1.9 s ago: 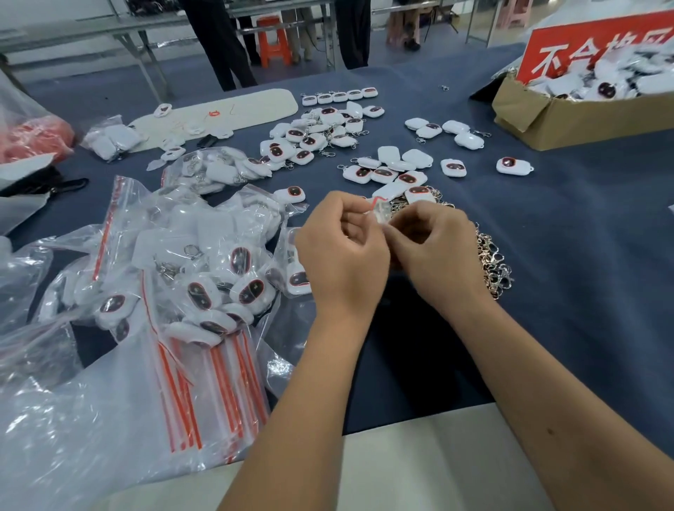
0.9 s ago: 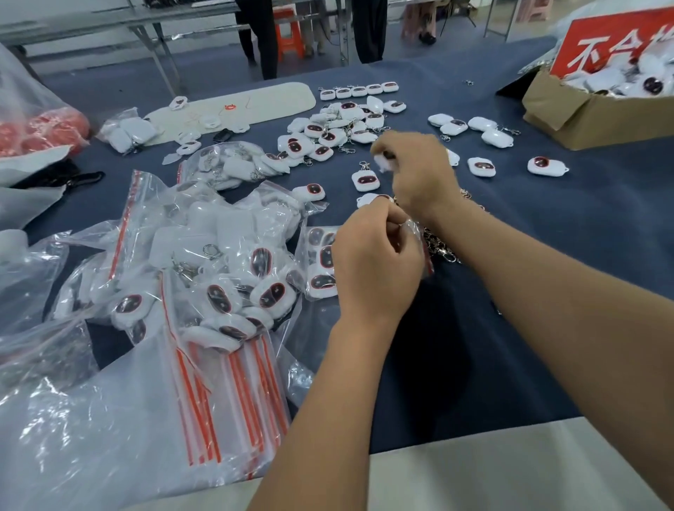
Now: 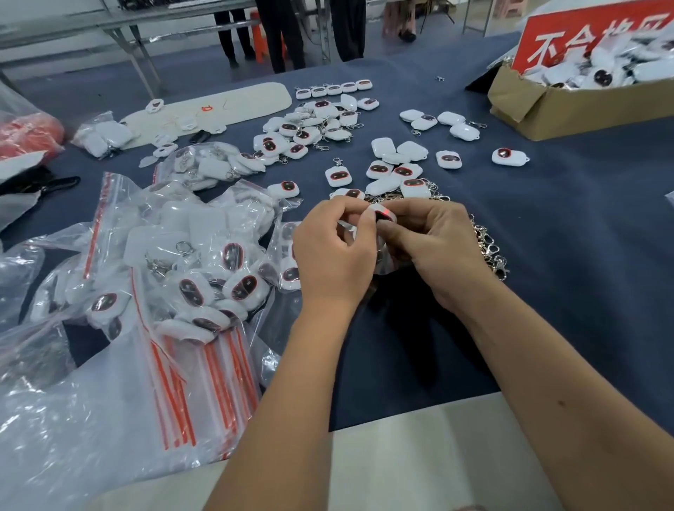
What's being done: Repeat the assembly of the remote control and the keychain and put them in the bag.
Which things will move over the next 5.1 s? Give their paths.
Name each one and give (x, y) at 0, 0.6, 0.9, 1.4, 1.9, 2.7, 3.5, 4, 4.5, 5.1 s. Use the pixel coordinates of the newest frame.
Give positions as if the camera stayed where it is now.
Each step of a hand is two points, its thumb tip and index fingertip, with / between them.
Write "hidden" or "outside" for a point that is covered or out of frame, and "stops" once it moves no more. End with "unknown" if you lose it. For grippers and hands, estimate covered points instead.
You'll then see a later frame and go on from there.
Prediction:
white remote with keychain: (381, 215) (379, 207) (379, 201) (415, 193) (397, 191) hidden hidden hidden hidden hidden
white remote with keychain: (338, 176) (338, 176) (338, 176) (338, 176) (338, 176) (338, 176) (395, 215) (399, 221) (401, 216) (411, 213)
left hand: (367, 210)/(377, 210) (366, 201)/(369, 205) (366, 194)/(369, 199) (389, 218)/(362, 222) (358, 216)/(363, 224) (364, 212)/(367, 223) (361, 235)/(367, 236) (367, 231)/(370, 234) (371, 228)/(370, 235) (351, 235)/(362, 221)
right hand: (377, 227)/(370, 214) (374, 222)/(376, 208) (372, 220)/(376, 196) (403, 204)/(413, 182) (393, 202)/(399, 193) (357, 179)/(320, 164) (406, 192)/(389, 208) (408, 203)/(392, 215) (394, 211)/(387, 218) (403, 215)/(399, 195)

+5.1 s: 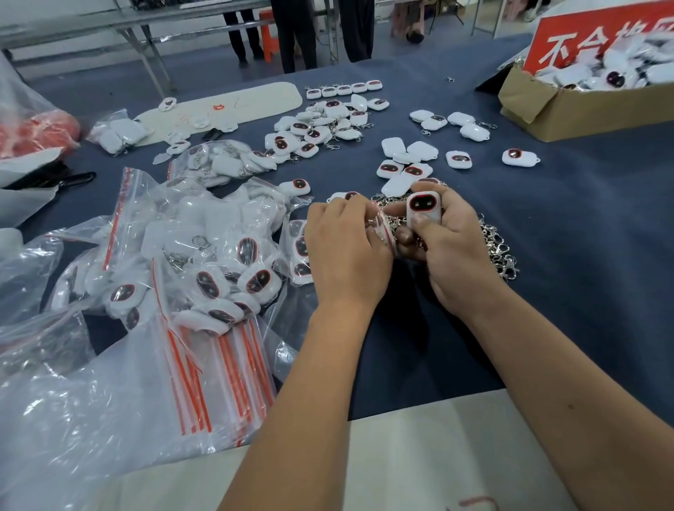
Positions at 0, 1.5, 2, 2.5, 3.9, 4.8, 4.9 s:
clear zip bag of white remotes: (301, 251) (302, 251) (378, 211) (411, 213) (397, 278) (399, 288) (399, 288)
left hand: (362, 232)/(373, 218) (372, 200)/(375, 206) (349, 175)/(355, 179) (356, 144)/(360, 164) (352, 207)/(352, 220) (383, 217)/(374, 230) (379, 219)/(373, 229)
right hand: (413, 213)/(410, 193) (384, 211)/(403, 216) (442, 190)/(430, 200) (405, 196)/(402, 184) (420, 197)/(409, 215) (387, 216)/(387, 216) (386, 219)/(388, 219)

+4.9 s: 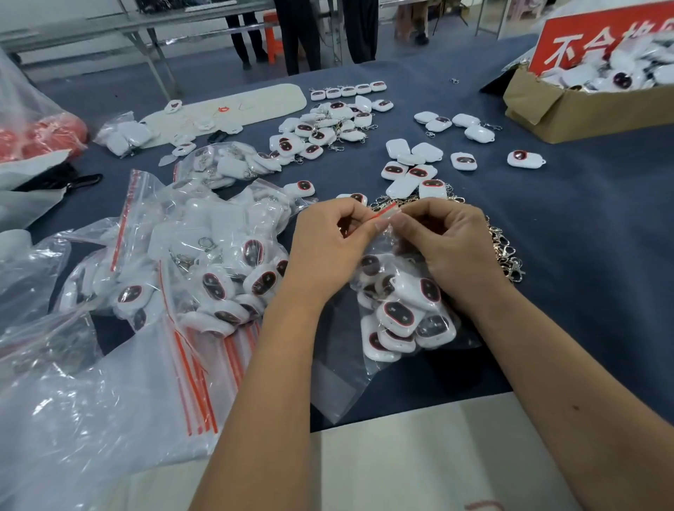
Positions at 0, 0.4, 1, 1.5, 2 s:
clear zip bag of white remotes: (404, 290) (404, 288) (404, 283) (406, 274) (408, 266)
left hand: (384, 221)/(379, 231) (372, 224)/(369, 231) (365, 217)/(360, 228) (360, 214)/(352, 232) (371, 197)/(380, 214)
right hand: (392, 220)/(394, 221) (397, 216)/(399, 218) (410, 208)/(411, 211) (423, 202)/(426, 204) (445, 192)/(444, 195)

